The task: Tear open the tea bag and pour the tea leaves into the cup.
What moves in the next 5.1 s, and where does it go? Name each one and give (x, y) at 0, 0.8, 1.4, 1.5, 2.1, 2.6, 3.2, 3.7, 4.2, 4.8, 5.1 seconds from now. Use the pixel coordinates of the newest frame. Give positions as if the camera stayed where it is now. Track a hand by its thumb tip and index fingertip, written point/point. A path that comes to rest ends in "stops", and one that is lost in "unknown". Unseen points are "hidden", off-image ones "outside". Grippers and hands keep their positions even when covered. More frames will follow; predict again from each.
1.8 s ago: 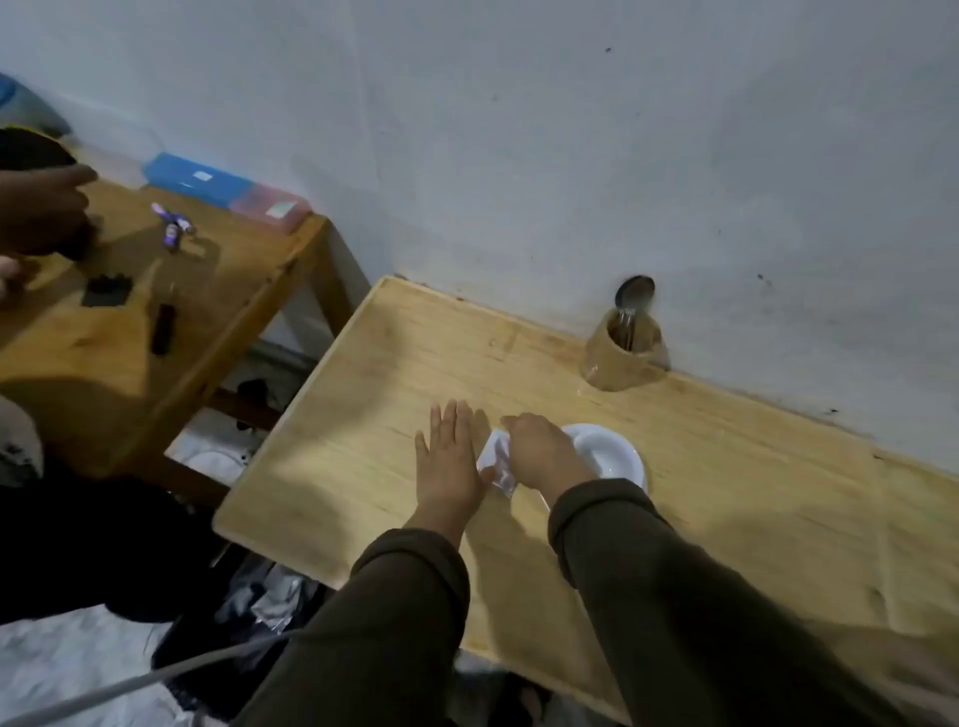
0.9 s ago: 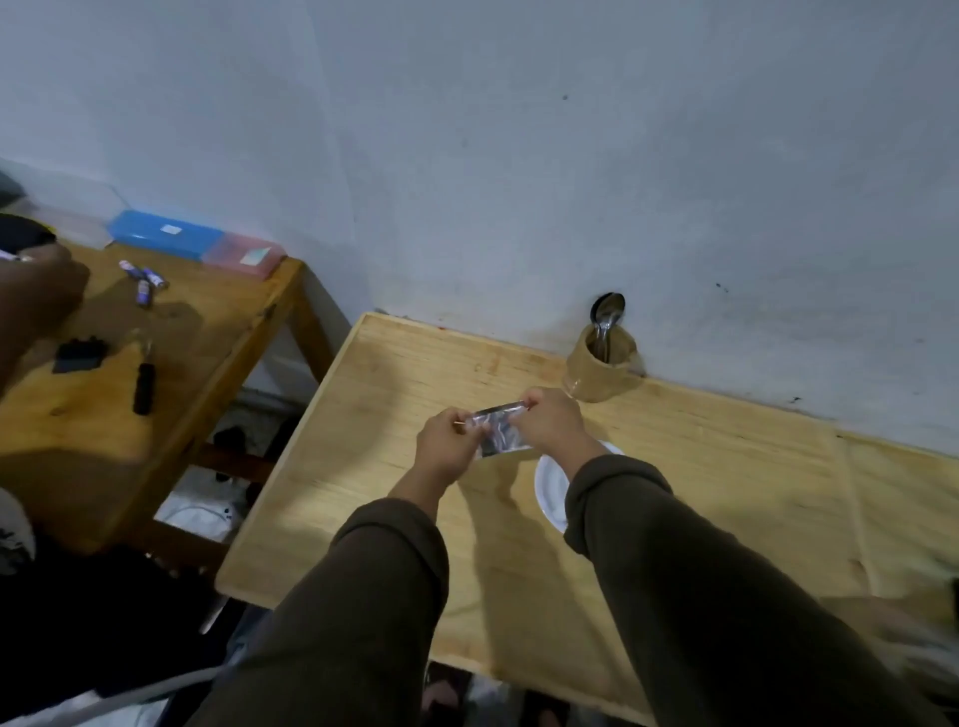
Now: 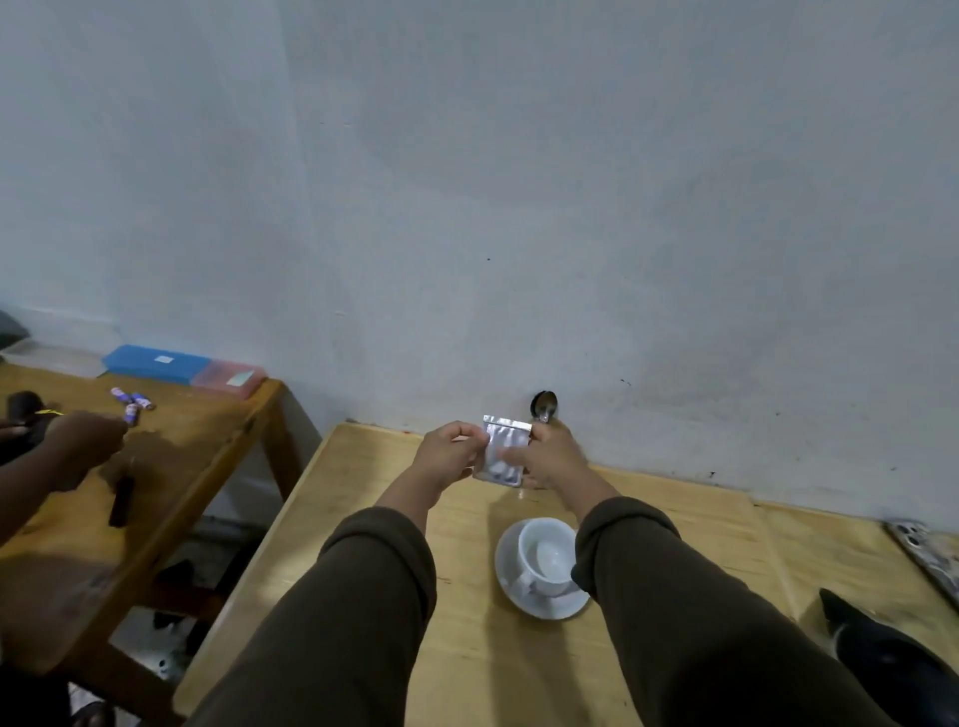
silver foil tea sachet: (503, 450) (498, 458) (494, 466) (491, 467) (516, 490) (548, 544) (563, 522) (566, 516) (561, 530) (548, 494) (489, 504)
left hand: (486, 438)/(487, 441) (492, 431)/(497, 439) (482, 442)/(493, 446) (477, 443)/(494, 444) (505, 463)/(522, 475) (544, 521)/(542, 531) (547, 487)/(551, 519) (557, 487)/(556, 510) (551, 492)/(551, 515) (528, 509)/(529, 505) (473, 516)/(475, 515)
right hand: (502, 449)/(509, 439) (502, 431)/(499, 434) (502, 429)/(495, 431) (497, 434)/(492, 436) (540, 476)/(536, 481) (565, 557)/(554, 527) (574, 533)/(571, 541) (573, 525)/(582, 535) (570, 525)/(567, 529) (577, 492)/(572, 466) (506, 518)/(499, 512)

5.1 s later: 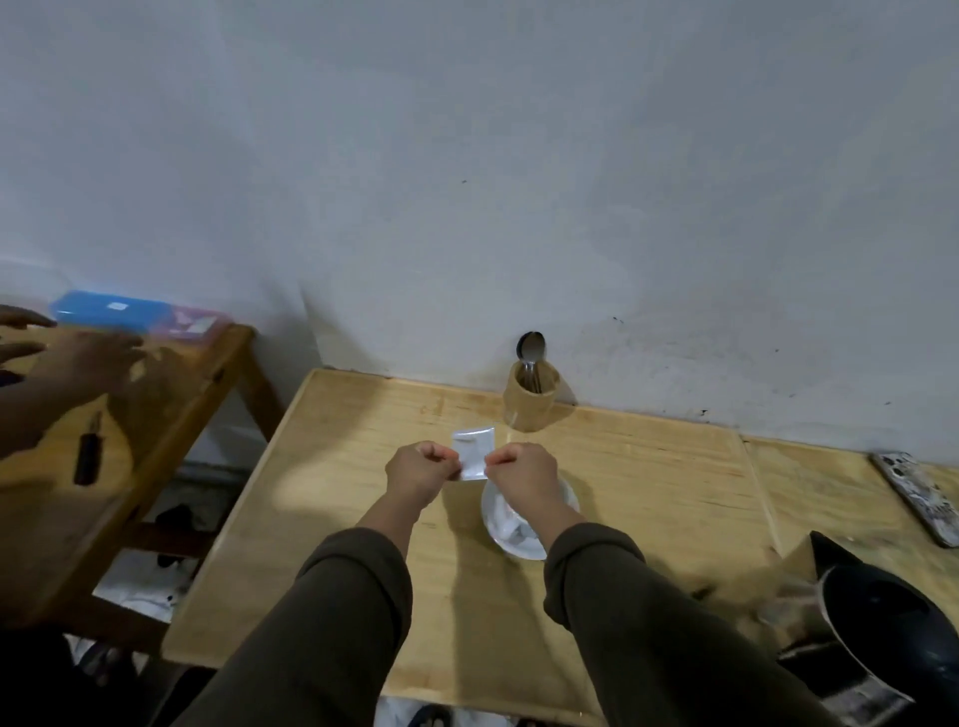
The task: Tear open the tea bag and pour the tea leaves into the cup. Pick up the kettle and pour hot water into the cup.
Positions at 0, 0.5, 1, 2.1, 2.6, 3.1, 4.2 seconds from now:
silver foil tea sachet: (474, 453) (441, 507) (443, 505) (434, 505) stops
steel electric kettle with black lid and handle: (847, 637) (847, 637) (847, 637) (847, 637) outside (825, 696) (707, 562)
left hand: (458, 464)/(459, 463) (423, 519)/(424, 506) (433, 507)/(430, 496) (547, 586)/(527, 538) (552, 587)/(529, 556) (525, 553)/(512, 528) (511, 524)/(492, 499)
right hand: (491, 466)/(484, 460) (449, 512)/(454, 523) (452, 505)/(444, 526) outside/(917, 669) outside (900, 684)/(898, 666) (741, 480)/(731, 460)

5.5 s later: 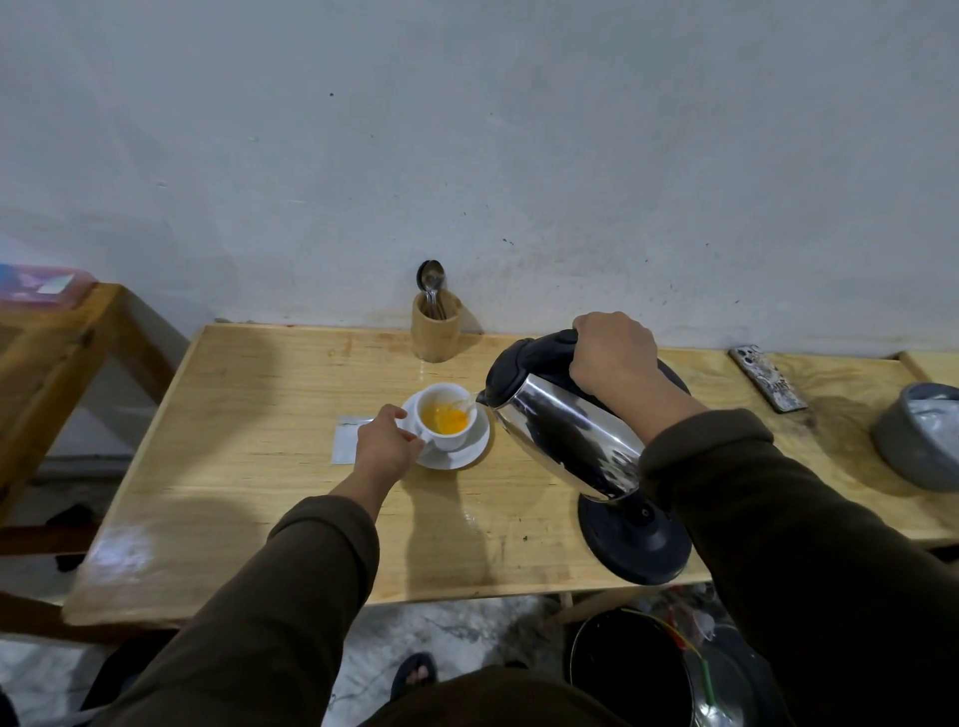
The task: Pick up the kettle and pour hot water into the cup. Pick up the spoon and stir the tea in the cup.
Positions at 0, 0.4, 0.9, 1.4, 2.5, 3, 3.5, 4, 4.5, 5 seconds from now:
steel electric kettle with black lid and handle: (569, 418) (568, 417) (567, 419) (562, 422) (635, 451) (696, 494) (693, 500) (682, 500) (682, 502) (700, 496)
left hand: (421, 439)/(403, 415) (421, 439)/(403, 415) (421, 437)/(403, 414) (423, 435)/(404, 413) (455, 482)/(445, 446) (481, 504)/(456, 456) (477, 511)/(450, 461) (479, 508)/(451, 463) (478, 495)/(460, 479) (436, 467)/(423, 471)
right hand: (586, 350)/(581, 339) (581, 349)/(579, 338) (582, 348)/(580, 337) (583, 354)/(580, 344) (720, 477)/(715, 456) (778, 545)/(778, 523) (762, 557)/(767, 537) (756, 558)/(757, 539) (743, 543)/(796, 515) (587, 464)/(592, 432)

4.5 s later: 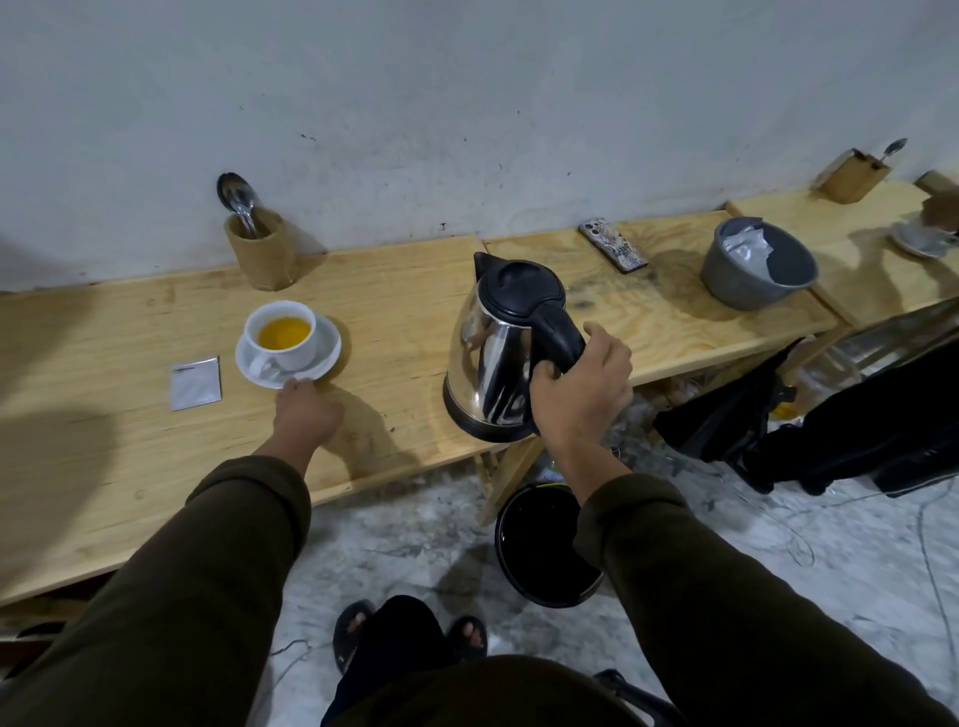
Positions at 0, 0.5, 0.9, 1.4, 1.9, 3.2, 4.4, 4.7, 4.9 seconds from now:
steel electric kettle with black lid and handle: (506, 349) (503, 309) stops
metal spoon: (244, 210) (244, 210) (244, 210) (244, 210) (244, 209) (236, 182) (277, 310) stops
left hand: (334, 401)/(318, 393) (276, 381)/(268, 391) (253, 357)/(242, 360) (260, 354)/(254, 366) (262, 352)/(259, 362) (268, 353)/(260, 359) (270, 345)/(254, 332) stops
right hand: (548, 364)/(589, 329) (395, 328)/(399, 299) (308, 293)/(311, 286) (259, 222)/(267, 233) (246, 214)/(264, 220) (234, 181)/(234, 182) (278, 299)/(281, 307) (279, 293)/(281, 301) (281, 298)/(283, 310)

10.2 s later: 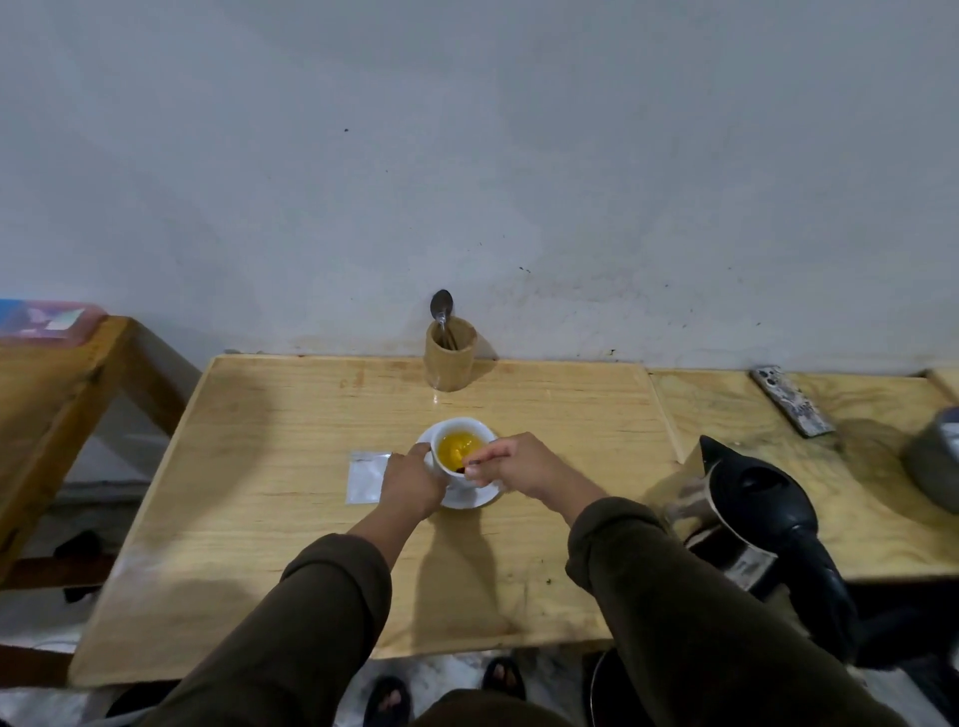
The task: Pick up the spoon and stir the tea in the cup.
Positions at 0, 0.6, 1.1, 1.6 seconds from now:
metal spoon: (470, 465) (488, 494) (504, 501) (542, 491)
left hand: (450, 468)/(430, 444) (449, 474)/(434, 447) (444, 472)/(425, 460) (467, 497)/(428, 461)
right hand: (468, 475)/(465, 466) (490, 513)/(500, 502) (514, 531)/(512, 523) (541, 512)/(540, 508)

